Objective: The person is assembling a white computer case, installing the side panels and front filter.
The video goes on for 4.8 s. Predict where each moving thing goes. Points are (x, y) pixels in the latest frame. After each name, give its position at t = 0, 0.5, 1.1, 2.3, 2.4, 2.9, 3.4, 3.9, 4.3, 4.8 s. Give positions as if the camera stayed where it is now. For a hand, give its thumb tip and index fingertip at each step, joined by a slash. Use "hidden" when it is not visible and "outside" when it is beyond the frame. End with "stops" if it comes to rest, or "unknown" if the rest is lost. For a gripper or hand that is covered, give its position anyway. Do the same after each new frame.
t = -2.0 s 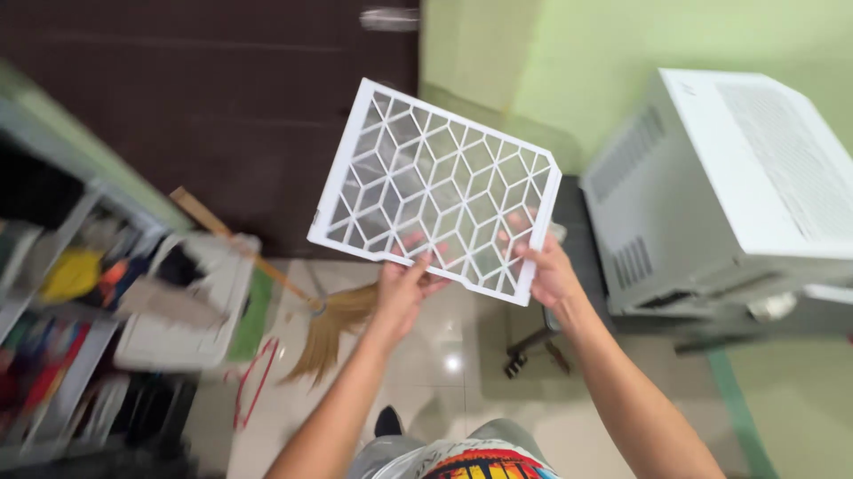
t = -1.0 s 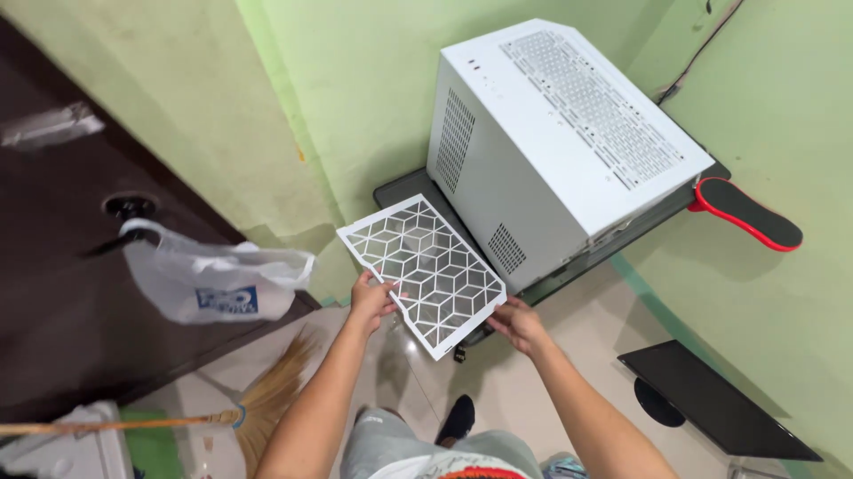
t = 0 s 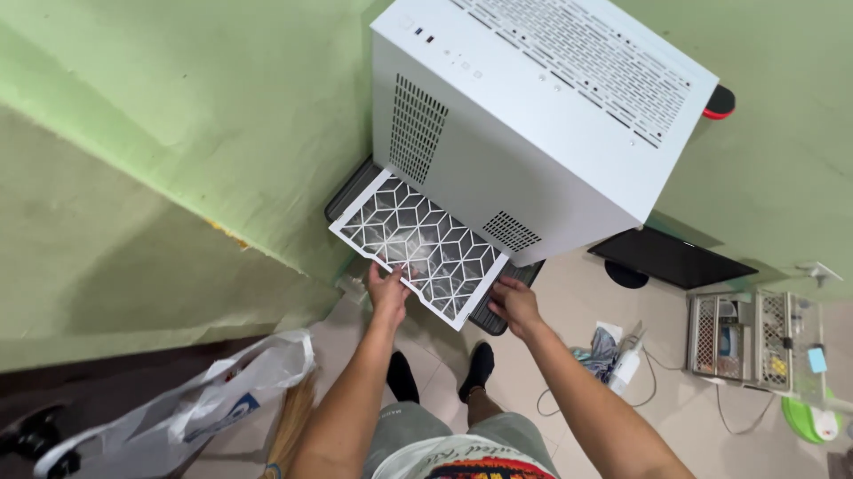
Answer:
white lattice dust filter: (420, 247) (432, 225) (440, 204) (440, 204) (440, 204) (436, 208) (434, 201) (397, 267) (380, 290) (481, 386)
small white wipe: (407, 247) (407, 247) (403, 275) (449, 225) (451, 251) (501, 271) (501, 273) (508, 274) (506, 279) (520, 287)
left hand: (400, 269)/(385, 258) (417, 251)/(398, 233) (392, 265)/(389, 254) (444, 216)/(436, 216) (446, 242)/(440, 237) (441, 223)/(438, 223) (439, 218)/(439, 218) (371, 304)/(369, 299) (356, 342)/(351, 341) (373, 353)/(371, 337)
right hand: (497, 285)/(499, 278) (478, 295)/(482, 296) (491, 267)/(483, 264) (499, 287)/(496, 283) (494, 283)/(492, 281) (506, 280)/(517, 258) (508, 277)/(516, 260) (508, 291)/(520, 272) (499, 277)/(495, 290) (501, 318)/(484, 294)

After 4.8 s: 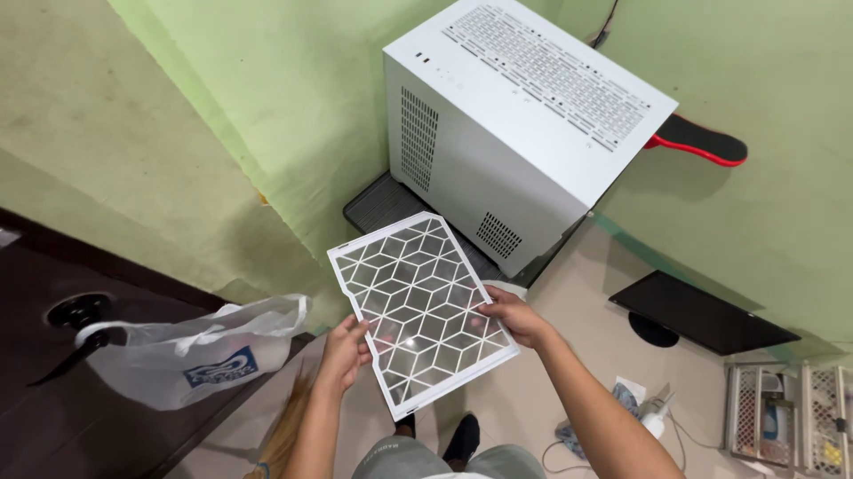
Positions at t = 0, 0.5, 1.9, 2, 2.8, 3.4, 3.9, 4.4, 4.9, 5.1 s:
white lattice dust filter: (422, 311) (396, 239) (402, 223) (407, 227) (397, 214) (421, 183) hidden hidden hidden hidden
small white wipe: (507, 289) (501, 288) (492, 305) (491, 310) (488, 309) (492, 309) (494, 307) (469, 277) (467, 290) (467, 290)
left hand: (359, 319)/(361, 308) (379, 278)/(376, 273) (372, 278)/(371, 269) (373, 273)/(374, 265) (379, 269)/(377, 260) (446, 220)/(441, 215) (445, 211)/(448, 210) (437, 273)/(441, 256) (556, 311)/(558, 295) (641, 380)/(644, 361)
right hand: (481, 307)/(470, 288) (496, 301)/(502, 292) (493, 307)/(497, 307) (494, 310)/(496, 310) (489, 309)/(493, 309) (494, 310)/(497, 310) (498, 306)/(499, 306) (476, 286)/(477, 284) (594, 351)/(607, 346) (703, 457)/(721, 451)

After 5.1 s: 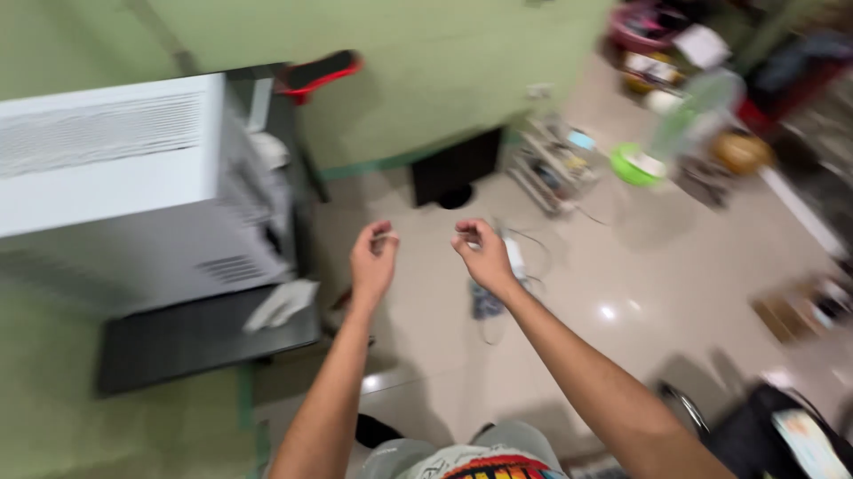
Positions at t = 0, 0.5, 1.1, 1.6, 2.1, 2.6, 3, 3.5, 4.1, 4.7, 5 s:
white magnetic mesh filter sheet: hidden outside outside outside outside outside (689, 243) (475, 121) (190, 61) (50, 133) (51, 117)
left hand: (393, 239)/(386, 227) (652, 233)/(657, 222) (845, 436)/(851, 437) outside outside (820, 371)/(826, 366) (640, 205)/(649, 181) (442, 130)/(441, 104) (91, 26)/outside (85, 183)/(60, 182) (71, 182)/(33, 176)
right hand: (454, 240)/(460, 227) (740, 276)/(753, 268) outside outside outside outside (719, 253)/(743, 241) (510, 101)/(512, 75) (264, 65)/(254, 63) (129, 150)/(109, 118) (123, 80)/(117, 73)

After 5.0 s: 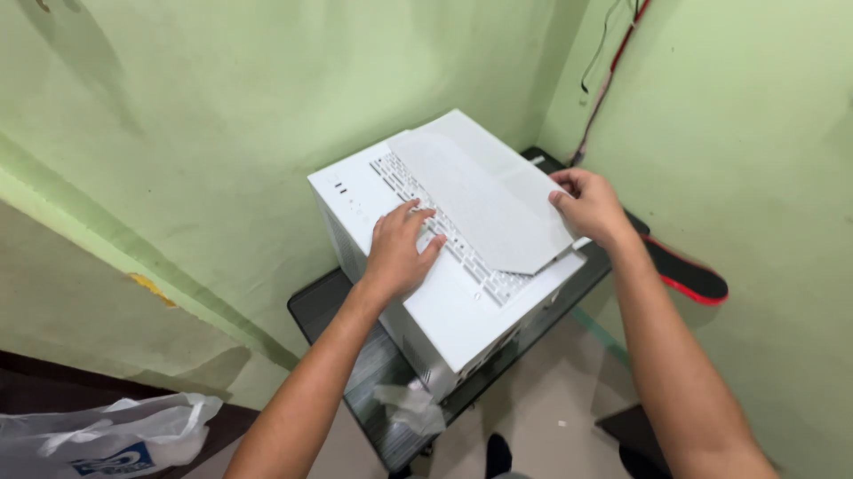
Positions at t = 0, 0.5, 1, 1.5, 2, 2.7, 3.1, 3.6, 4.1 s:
white magnetic mesh filter sheet: (482, 196) (510, 127) (478, 223) (476, 227) (482, 229) (479, 227) (488, 222) (497, 212) (505, 213)
left hand: (440, 242)/(431, 214) (484, 112)/(477, 93) (461, 247)/(444, 215) (483, 264)/(462, 229) (503, 291)/(465, 252) (518, 304)/(468, 256) (528, 302)/(475, 253) (528, 281)/(455, 249) (527, 286)/(484, 249)
right hand: (549, 200)/(551, 188) (617, 40)/outside (488, 217)/(484, 184) (488, 217)/(478, 184) (511, 212)/(497, 188) (508, 266)/(499, 216) (443, 197)/(432, 158) (488, 207)/(489, 155) (499, 198)/(500, 155)

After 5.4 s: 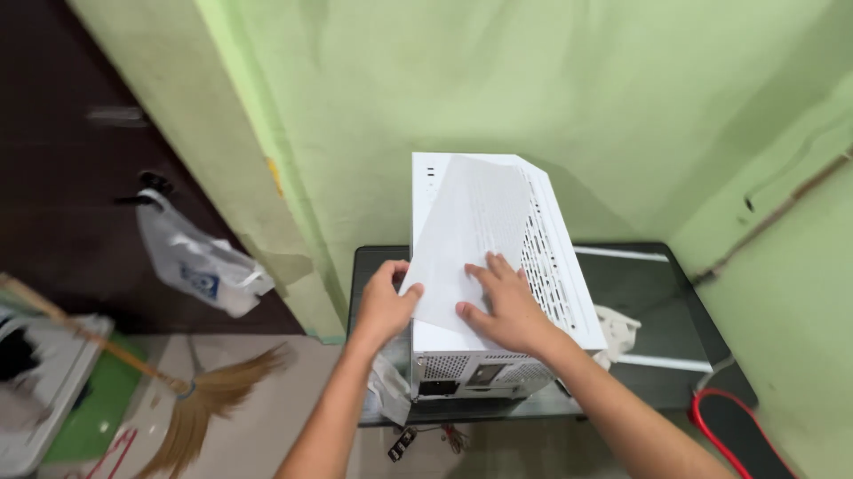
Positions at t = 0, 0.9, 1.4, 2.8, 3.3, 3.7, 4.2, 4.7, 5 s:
white magnetic mesh filter sheet: (469, 242) (238, 339) outside (526, 271) (519, 261) (529, 268) (526, 264) (515, 270) (515, 270)
left hand: (419, 280)/(405, 262) (192, 453)/(197, 418) outside/(65, 446) (514, 268)/(499, 237) (509, 249)/(500, 219) (514, 265)/(504, 228) (515, 269)/(508, 236) (533, 323)/(510, 268) (535, 328)/(512, 272)
right hand: (463, 299)/(473, 260) (305, 353)/(287, 337) outside (563, 276)/(571, 243) (541, 270)/(544, 245) (545, 277)/(551, 250) (588, 324)/(591, 291) (585, 326)/(584, 294) (582, 333)/(587, 296)

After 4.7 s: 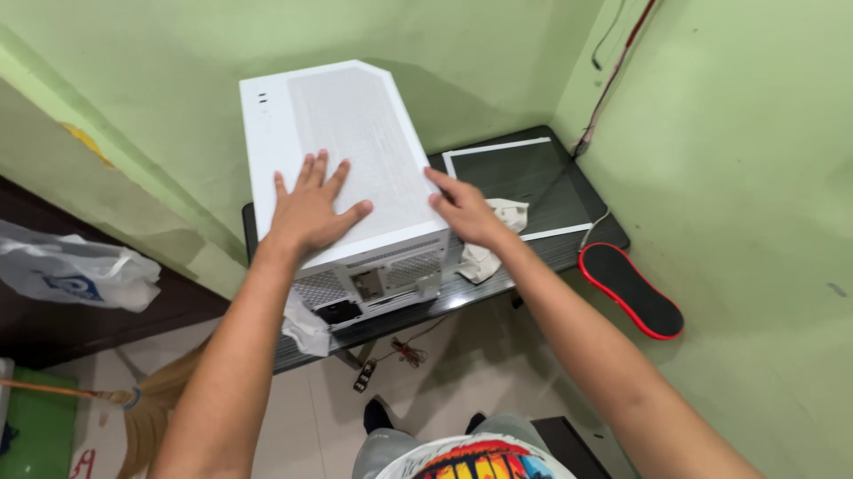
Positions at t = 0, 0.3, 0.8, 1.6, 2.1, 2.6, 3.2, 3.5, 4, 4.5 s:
white cleaning cloth: (496, 233) (496, 233) (496, 233) (514, 227) (556, 213) (558, 213) (571, 206) (595, 156) (530, 106) (244, 339)
white-framed glass side panel: (517, 189) (517, 189) (517, 189) (517, 189) (525, 190) (524, 192) (533, 173) (544, 111) (427, 79) (244, 153)
left hand: (371, 208)/(344, 162) (375, 212)/(348, 166) (366, 206)/(341, 164) (522, 253)/(511, 245) (485, 226)/(474, 234) (479, 223)/(472, 239) (490, 198)/(496, 219) (501, 168)/(504, 194) (333, 195)/(357, 218) (136, 425)/(154, 353)
right hand: (427, 199)/(426, 171) (424, 206)/(426, 171) (494, 254)/(493, 248) (538, 260)/(532, 215) (561, 215)/(574, 202) (565, 215)/(581, 189) (585, 198)/(576, 195) (612, 145)/(604, 137) (560, 96)/(555, 71) (287, 299)/(228, 250)

